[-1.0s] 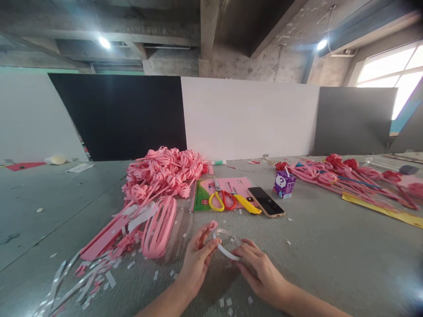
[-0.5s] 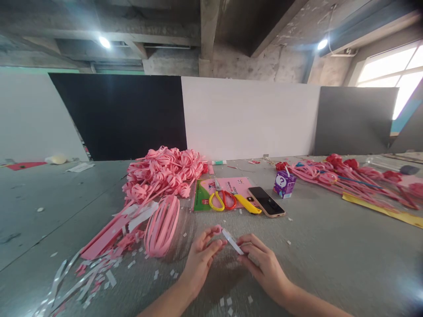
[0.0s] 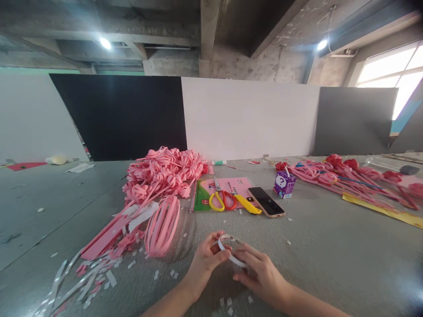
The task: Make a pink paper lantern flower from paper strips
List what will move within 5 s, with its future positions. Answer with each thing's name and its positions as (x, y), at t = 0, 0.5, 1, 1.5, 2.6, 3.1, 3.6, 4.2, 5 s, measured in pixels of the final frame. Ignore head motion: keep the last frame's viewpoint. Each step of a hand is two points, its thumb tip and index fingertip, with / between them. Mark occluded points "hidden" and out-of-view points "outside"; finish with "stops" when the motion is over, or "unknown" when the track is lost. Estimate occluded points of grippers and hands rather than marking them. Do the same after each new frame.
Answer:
white tape roll: (232, 250) (232, 245) (247, 263) (237, 253) (244, 256) (244, 244) (245, 237) (272, 250) (272, 250)
small pink paper ring: (219, 235) (216, 232) (231, 243) (225, 239) (219, 234) (219, 236) (224, 246) (227, 252) (231, 257)
left hand: (228, 252)/(226, 235) (219, 239)/(220, 230) (242, 278)/(237, 250) (238, 266)/(228, 246) (231, 257)/(224, 238) (230, 255)/(223, 240) (228, 247)/(221, 248) (232, 252)/(231, 256) (236, 258)/(237, 269)
right hand: (235, 276)/(231, 263) (244, 259)/(240, 262) (254, 250)/(259, 261) (245, 262)/(235, 237) (249, 277)/(231, 241) (250, 259)/(237, 258) (247, 245)/(244, 250) (248, 251)/(240, 251) (238, 259)/(242, 263)

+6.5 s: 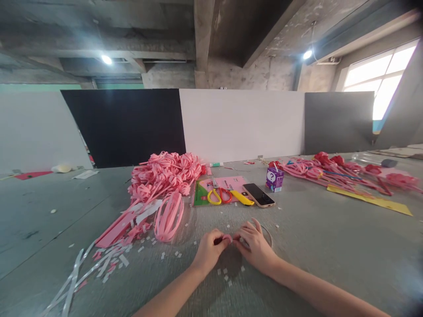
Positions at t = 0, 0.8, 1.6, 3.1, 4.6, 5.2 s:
white tape roll: (260, 236) (258, 235) (253, 234) (250, 229) (253, 232) (252, 232)
left hand: (231, 238)/(228, 249) (229, 241)/(229, 250) (228, 237)/(224, 245) (226, 233)/(229, 241) (231, 238)/(230, 247) (232, 243)/(226, 237)
right hand: (237, 240)/(235, 244) (237, 242)/(235, 247) (238, 246)/(236, 253) (241, 232)/(235, 232) (239, 240)/(232, 229) (240, 242)/(232, 235)

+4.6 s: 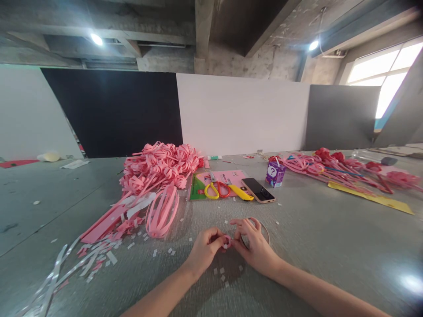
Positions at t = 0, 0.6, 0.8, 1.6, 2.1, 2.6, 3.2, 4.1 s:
white tape roll: (255, 232) (255, 234) (255, 234) (246, 233) (247, 228) (252, 230) stops
small pink paper ring: (226, 241) (225, 240) (224, 239) (224, 241) (226, 244) (229, 236) (224, 232) (229, 237)
left hand: (229, 236)/(228, 246) (230, 241)/(224, 235) (228, 241)/(224, 236) (228, 240)/(222, 235) (232, 248)/(227, 240) (229, 235)/(232, 242) (225, 230)/(229, 229) (227, 239)/(235, 236)
right hand: (237, 239)/(230, 226) (238, 241)/(230, 233) (235, 241)/(231, 242) (238, 246)/(238, 256) (237, 242)/(234, 241) (238, 236)/(239, 236) (237, 233)/(230, 234) (238, 234)/(230, 221)

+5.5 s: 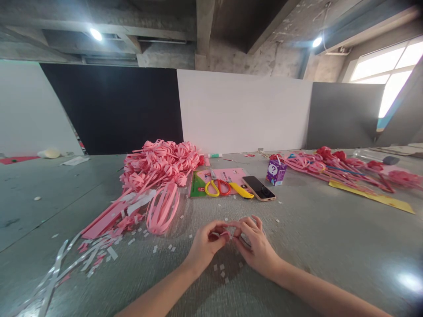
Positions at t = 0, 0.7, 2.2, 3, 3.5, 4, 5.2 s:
white tape roll: (247, 234) (245, 231) (248, 225) (251, 224) (252, 226) (252, 229) (254, 230)
small pink paper ring: (227, 232) (228, 240) (227, 240) (223, 233) (225, 237) stops
left hand: (229, 235)/(230, 229) (232, 242)/(230, 236) (231, 244)/(228, 229) (224, 230)/(227, 238) (227, 232)/(227, 241) (227, 233)/(227, 242) (227, 239)/(225, 238)
right hand: (239, 238)/(227, 225) (241, 246)/(236, 247) (238, 235)/(238, 234) (240, 228)/(238, 231) (236, 234)/(229, 234) (238, 238)/(229, 226) (237, 239)/(233, 243)

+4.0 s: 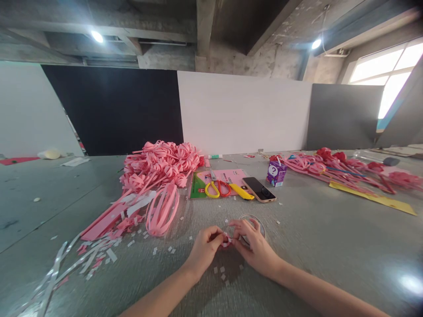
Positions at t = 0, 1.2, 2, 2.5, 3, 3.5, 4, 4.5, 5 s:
white tape roll: (252, 231) (255, 232) (248, 231) (246, 230) (249, 225) (253, 225) (247, 227) (246, 214) (250, 211)
small pink paper ring: (226, 240) (225, 241) (226, 240) (217, 229) (218, 227) (219, 229) (221, 230) (219, 228) (222, 232)
left hand: (228, 235)/(228, 244) (227, 241)/(226, 239) (229, 244)/(228, 254) (222, 226)/(222, 236) (220, 224)/(223, 228) (222, 227)/(225, 231) (223, 228)/(227, 234) (225, 230)/(226, 230) (228, 235)/(224, 230)
right hand: (238, 240)/(229, 228) (238, 241)/(234, 245) (240, 246)/(236, 250) (243, 236)/(236, 233) (249, 227)/(236, 219) (246, 229)/(240, 218) (243, 235)/(241, 237) (236, 215)/(235, 213) (224, 229)/(223, 233)

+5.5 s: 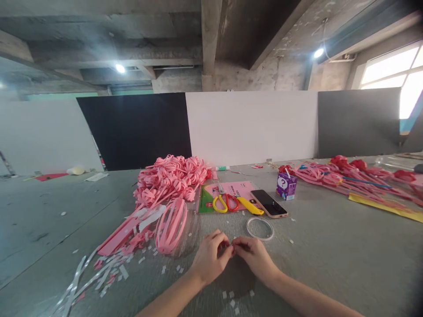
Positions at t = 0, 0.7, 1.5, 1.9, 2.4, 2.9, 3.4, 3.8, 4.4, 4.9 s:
small pink paper ring: (232, 247) (229, 247) (229, 252) (230, 251) (230, 252) (229, 250) (235, 237) (228, 245) (231, 252) (232, 252)
left hand: (231, 247)/(232, 253) (227, 243)/(229, 252) (228, 244)/(229, 254) (226, 245)/(229, 252) (230, 246)/(232, 256) (225, 242)/(226, 252) (229, 252)/(226, 253) (225, 239)/(228, 246) (231, 248)/(232, 256) (230, 249)/(231, 255)
right hand: (236, 248)/(230, 253) (235, 244)/(231, 249) (233, 249)/(230, 255) (234, 248)/(231, 253) (233, 250)/(231, 256) (232, 247)/(230, 253) (238, 235)/(237, 239) (233, 246)/(233, 249) (234, 250)/(234, 254) (237, 250)/(235, 254)

